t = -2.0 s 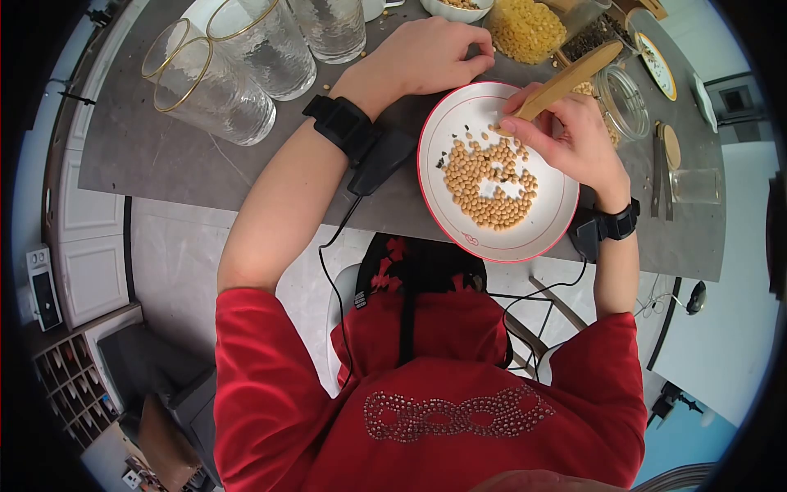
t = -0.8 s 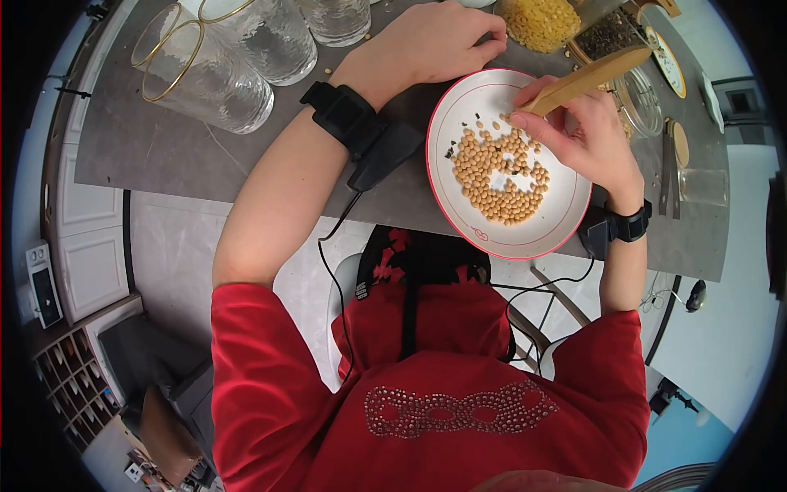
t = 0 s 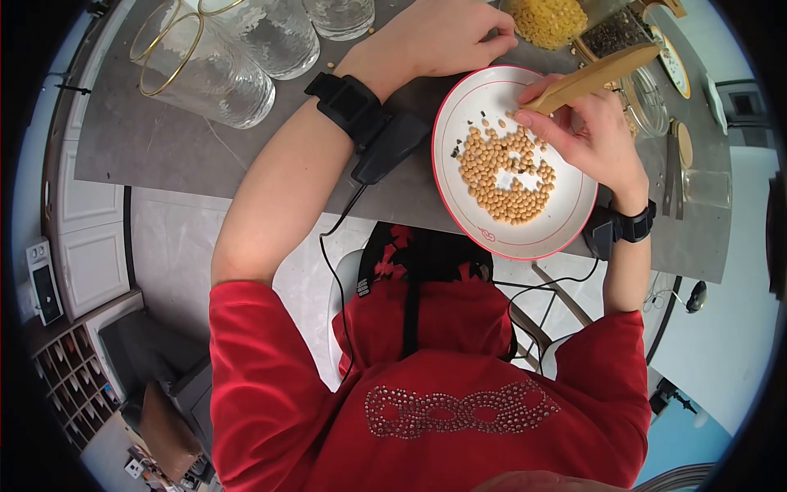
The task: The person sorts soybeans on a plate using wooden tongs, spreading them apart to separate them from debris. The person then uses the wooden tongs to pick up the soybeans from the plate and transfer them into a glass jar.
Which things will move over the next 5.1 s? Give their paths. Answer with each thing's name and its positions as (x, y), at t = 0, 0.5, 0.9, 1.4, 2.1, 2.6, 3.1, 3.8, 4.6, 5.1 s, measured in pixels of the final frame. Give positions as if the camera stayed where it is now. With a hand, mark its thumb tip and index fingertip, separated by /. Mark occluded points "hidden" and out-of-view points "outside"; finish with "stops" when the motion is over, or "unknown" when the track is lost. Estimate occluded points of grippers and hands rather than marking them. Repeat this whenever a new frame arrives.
wooden tongs: (592, 77) (585, 77) (585, 76) (585, 76) (586, 76) (586, 76) (585, 95) (592, 95) stops

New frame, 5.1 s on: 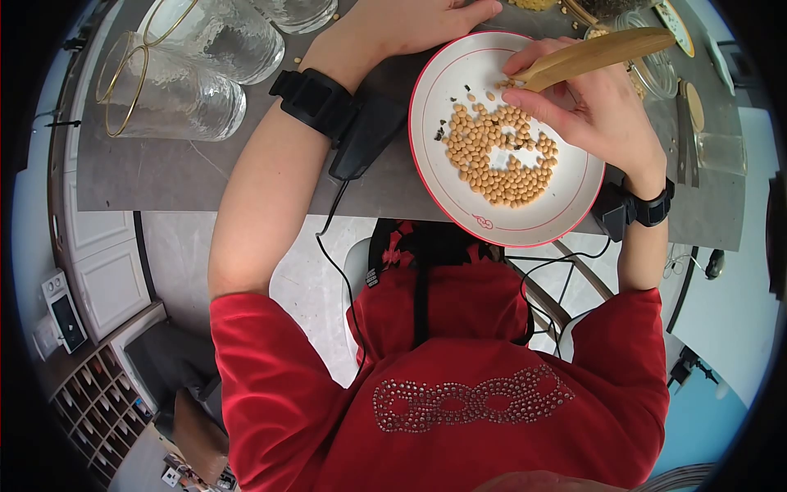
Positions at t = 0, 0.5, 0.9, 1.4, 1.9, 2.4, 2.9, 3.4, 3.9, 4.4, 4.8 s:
wooden tongs: (592, 55) (592, 55) (590, 57) (586, 60) (443, 104) (443, 101) (439, 86) (437, 73) outside outside outside
left hand: (494, 7)/(475, 6) (495, 7)/(476, 7) (492, 16)/(481, 12) (480, 19)/(496, 23) (496, 24)/(503, 29) (499, 22)/(505, 29) (497, 22)/(500, 28) (498, 19)/(496, 25) (496, 21)/(496, 15) (489, 19)/(505, 14) (514, 19)/(523, 7)
right hand: (513, 99)/(520, 73) (513, 100)/(522, 76) (512, 104)/(522, 78) (514, 112)/(529, 81) (515, 109)/(519, 76) (516, 107)/(519, 75) (519, 99)/(523, 78) (525, 85)/(522, 64) (539, 61)/(535, 49) (548, 49)/(545, 37) (548, 59)/(551, 55)

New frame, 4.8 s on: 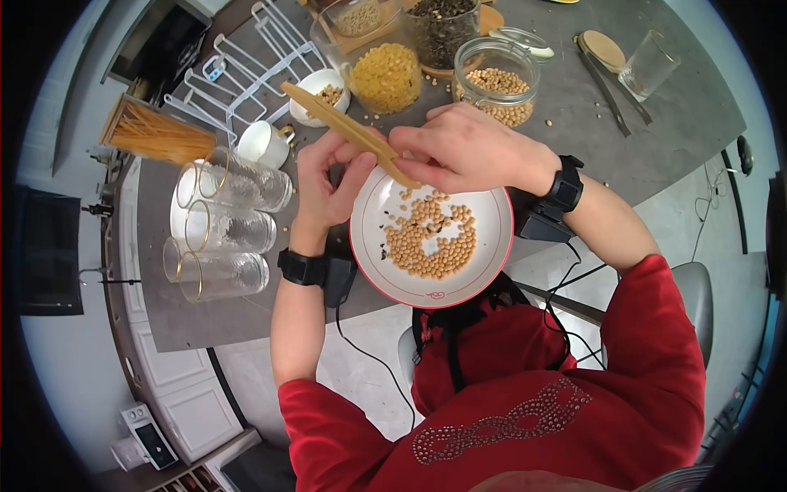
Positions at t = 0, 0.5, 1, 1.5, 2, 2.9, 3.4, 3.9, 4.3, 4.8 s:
wooden tongs: (354, 133) (372, 139) (390, 139) (384, 155) (405, 165) (435, 175) (420, 182) (423, 198) (422, 191) (425, 163)
left hand: (370, 155)/(375, 135) (372, 169)/(351, 173) (386, 180)/(363, 185) (389, 176)/(389, 164) (361, 148)/(365, 147) (350, 131)/(360, 151) stops
right hand: (405, 165)/(410, 156) (398, 176)/(398, 141) (396, 181)/(404, 146) (396, 184)/(393, 153) (402, 190)/(410, 169) (402, 208)/(403, 196) (403, 217)/(391, 199) (415, 234)/(395, 214) (411, 229)/(397, 214) (404, 197)/(399, 188)

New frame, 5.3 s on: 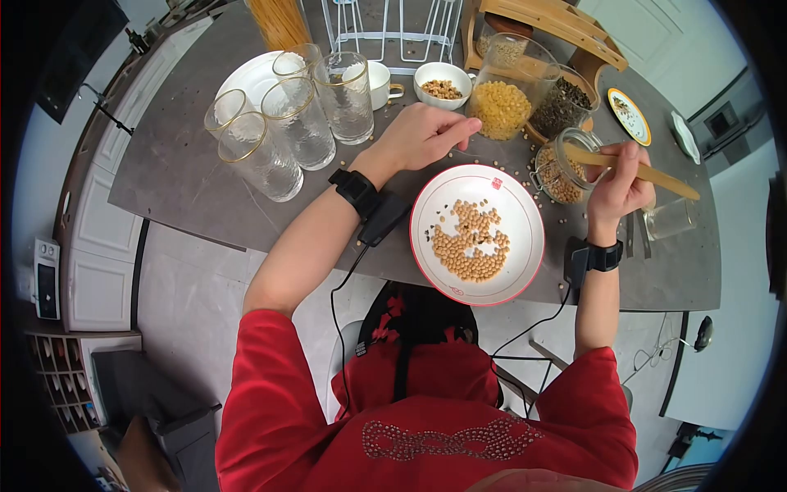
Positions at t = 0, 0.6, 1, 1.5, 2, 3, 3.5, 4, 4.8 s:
wooden tongs: (631, 169) (618, 166) (519, 197) (510, 191) (544, 175) (610, 162) (522, 185) (516, 187) (527, 180)
right hand: (625, 146)/(604, 150) (611, 143)/(592, 153) (485, 211)/(488, 202) (477, 212)/(477, 202) (503, 183)/(502, 173) (587, 137)/(581, 149) (489, 199)/(491, 187) (483, 207)/(482, 192) (490, 196)/(488, 182)

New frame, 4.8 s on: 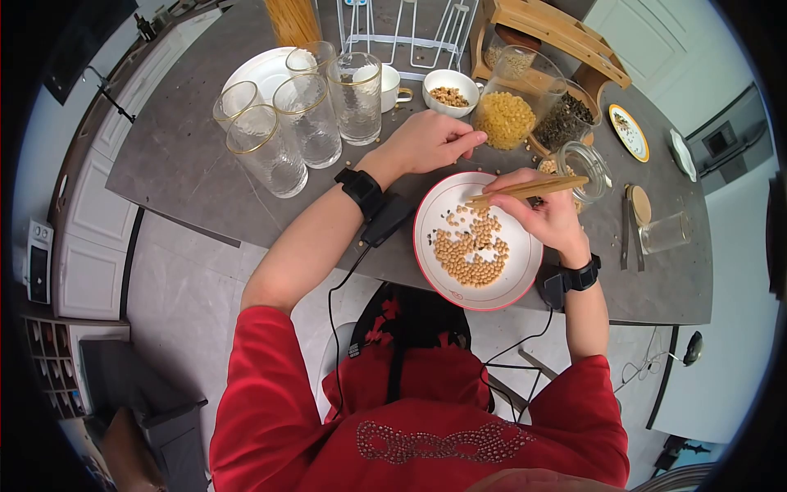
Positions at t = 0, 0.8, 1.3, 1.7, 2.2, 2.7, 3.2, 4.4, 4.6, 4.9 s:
left hand: (480, 141)/(463, 153) (481, 144)/(463, 157) (483, 147)/(463, 157) (483, 154)/(463, 160) stops
right hand: (493, 203)/(492, 190) (491, 206)/(490, 194) (490, 206)/(489, 195) (486, 211)/(485, 199) (486, 212)/(485, 200) (486, 212)/(485, 202) (484, 213)/(484, 203) (480, 218)/(483, 205) stops

